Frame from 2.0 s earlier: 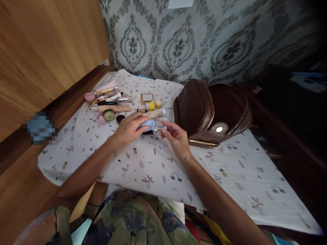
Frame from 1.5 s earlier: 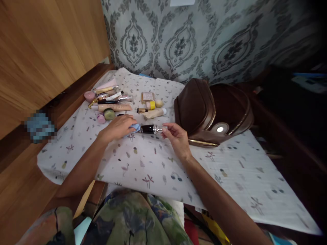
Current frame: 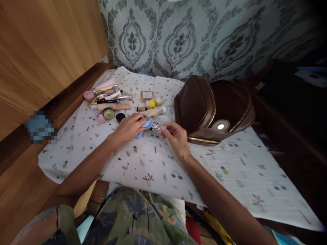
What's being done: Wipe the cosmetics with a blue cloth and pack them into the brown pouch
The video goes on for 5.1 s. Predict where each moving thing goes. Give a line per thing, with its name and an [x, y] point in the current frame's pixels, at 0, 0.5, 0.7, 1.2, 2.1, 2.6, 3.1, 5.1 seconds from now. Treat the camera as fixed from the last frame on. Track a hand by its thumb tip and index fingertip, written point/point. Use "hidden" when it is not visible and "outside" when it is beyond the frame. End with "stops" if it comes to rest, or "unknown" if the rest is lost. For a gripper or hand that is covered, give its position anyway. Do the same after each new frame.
blue cloth: [146, 125] [152, 120] [155, 125] [141, 129] [143, 139] [168, 126] [204, 104] [198, 87]
dark bottle with silver pump top: [153, 127] [155, 127] [158, 129] [157, 123] [159, 125] [201, 114] [254, 80] hidden
left hand: [145, 127]/[147, 122] [148, 124]/[149, 119] [150, 129]/[154, 121] [146, 119]/[148, 117] [153, 125]/[149, 128] [176, 92]/[172, 107] [223, 90]/[220, 97] [214, 108]/[213, 107]
right hand: [160, 127]/[162, 126] [158, 129]/[160, 125] [162, 126]/[163, 128] [173, 119]/[173, 129] [179, 120]/[172, 120] [252, 120]/[237, 116] [272, 71]/[270, 76] [224, 80]/[219, 80]

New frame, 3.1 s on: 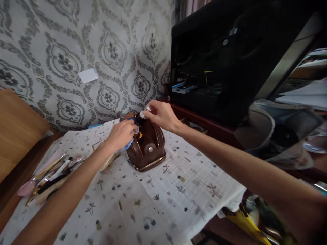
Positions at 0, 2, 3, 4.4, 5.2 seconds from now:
blue cloth: [128, 143] [126, 127] [111, 168] [121, 181] [121, 180]
left hand: [131, 130]/[135, 132] [146, 134]/[146, 133] [118, 149]/[119, 151] [129, 161]/[130, 165] [128, 162]/[129, 167]
right hand: [142, 112]/[145, 113] [138, 116]/[136, 117] [139, 118]/[136, 116] [138, 117]/[136, 115] [137, 109]/[137, 112]

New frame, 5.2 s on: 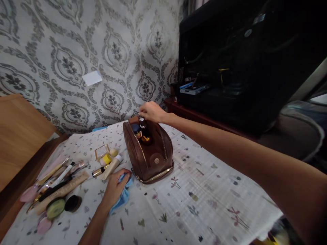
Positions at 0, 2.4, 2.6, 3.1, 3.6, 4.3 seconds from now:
blue cloth: [123, 194] [123, 196] [124, 194] [125, 140] [123, 130] [121, 130]
left hand: [131, 172]/[132, 177] [131, 175]/[132, 179] [131, 175]/[132, 179] [136, 127]/[133, 127] [136, 135]/[138, 124] [140, 129]/[139, 121]
right hand: [141, 114]/[142, 116] [139, 153]/[141, 151] [150, 167]/[151, 170] [157, 177]/[148, 167] stops

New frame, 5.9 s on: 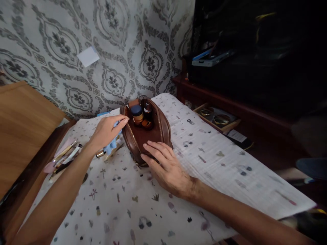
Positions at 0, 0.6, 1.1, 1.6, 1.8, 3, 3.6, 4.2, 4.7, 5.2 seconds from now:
blue cloth: [113, 142] [117, 175] [101, 177] [103, 180] [103, 180] [96, 185] [93, 196] [92, 192] [95, 191] [96, 189]
cream tube with white cap: [113, 151] [113, 151] [112, 151] [110, 153] [110, 155] [108, 173] [106, 184] [104, 179] [109, 175] [110, 172]
left hand: [127, 119]/[130, 121] [121, 176]/[122, 169] [98, 164]/[100, 158] [100, 166]/[103, 160] [99, 167]/[103, 162] [92, 168]/[96, 163] [92, 171]/[100, 170] [91, 168]/[97, 170] [99, 173]/[102, 169] [102, 170]/[103, 164]
right hand: [152, 162]/[141, 156] [129, 181]/[118, 180] [113, 150]/[115, 141] [111, 148]/[117, 142] [112, 148]/[117, 146] [99, 170]/[105, 169] [92, 186]/[100, 178] [98, 182]/[107, 173] [110, 177]/[109, 176] [109, 172]/[112, 166]

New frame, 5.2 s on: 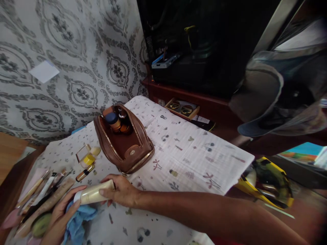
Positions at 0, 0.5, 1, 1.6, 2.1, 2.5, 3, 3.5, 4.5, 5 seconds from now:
blue cloth: [79, 221] [78, 225] [76, 227] [75, 223] [100, 218] [94, 217] [88, 234] [92, 235] [88, 210] [91, 205]
cream tube with white cap: [95, 193] [94, 195] [94, 193] [90, 199] [86, 190] [76, 191] [92, 202] [95, 201] [96, 200] [90, 199]
left hand: [83, 195]/[85, 188] [78, 196]/[82, 190] [79, 197]/[82, 191] [71, 194]/[76, 190] [89, 188]/[91, 181] [87, 191]/[89, 182] [95, 208]/[95, 204] [88, 199]/[91, 214] [80, 176]/[89, 185] [77, 176]/[88, 184]
right hand: [91, 195]/[95, 185] [94, 190]/[98, 187] [95, 190]/[99, 186] [90, 200]/[96, 199] [88, 200]/[95, 199] [88, 202]/[93, 192] [85, 203]/[93, 191] [87, 215]/[95, 199] [106, 198]/[99, 181] [103, 195]/[101, 185]

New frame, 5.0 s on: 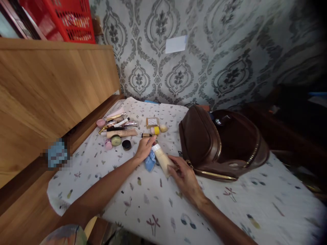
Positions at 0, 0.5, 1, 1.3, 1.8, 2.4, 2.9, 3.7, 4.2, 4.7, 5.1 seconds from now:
blue cloth: [150, 161] [143, 162] [144, 164] [145, 165] [144, 164] [144, 165] [140, 159] [154, 158] [165, 164] [170, 160] [169, 154]
beige foundation bottle with black cap: hidden hidden hidden hidden hidden hidden [139, 125] [162, 153] [168, 160] [176, 163] [177, 157]
left hand: [155, 135]/[154, 146] [150, 152]/[149, 151] [149, 154]/[150, 153] [148, 154]/[150, 154] [148, 153]/[148, 155] [148, 154]/[149, 155] [143, 145]/[145, 147] [156, 139]/[155, 135] [177, 141]/[170, 144] [187, 130]/[174, 145] [168, 132]/[170, 136]
right hand: [169, 165]/[166, 156] [167, 166]/[165, 158] [147, 140]/[145, 136] [136, 131]/[135, 128] [127, 122]/[127, 119] [116, 121]/[120, 119] [141, 129]/[143, 135] [161, 164]/[166, 164] [162, 167]/[161, 163] [175, 168]/[173, 172] [176, 163]/[173, 166]

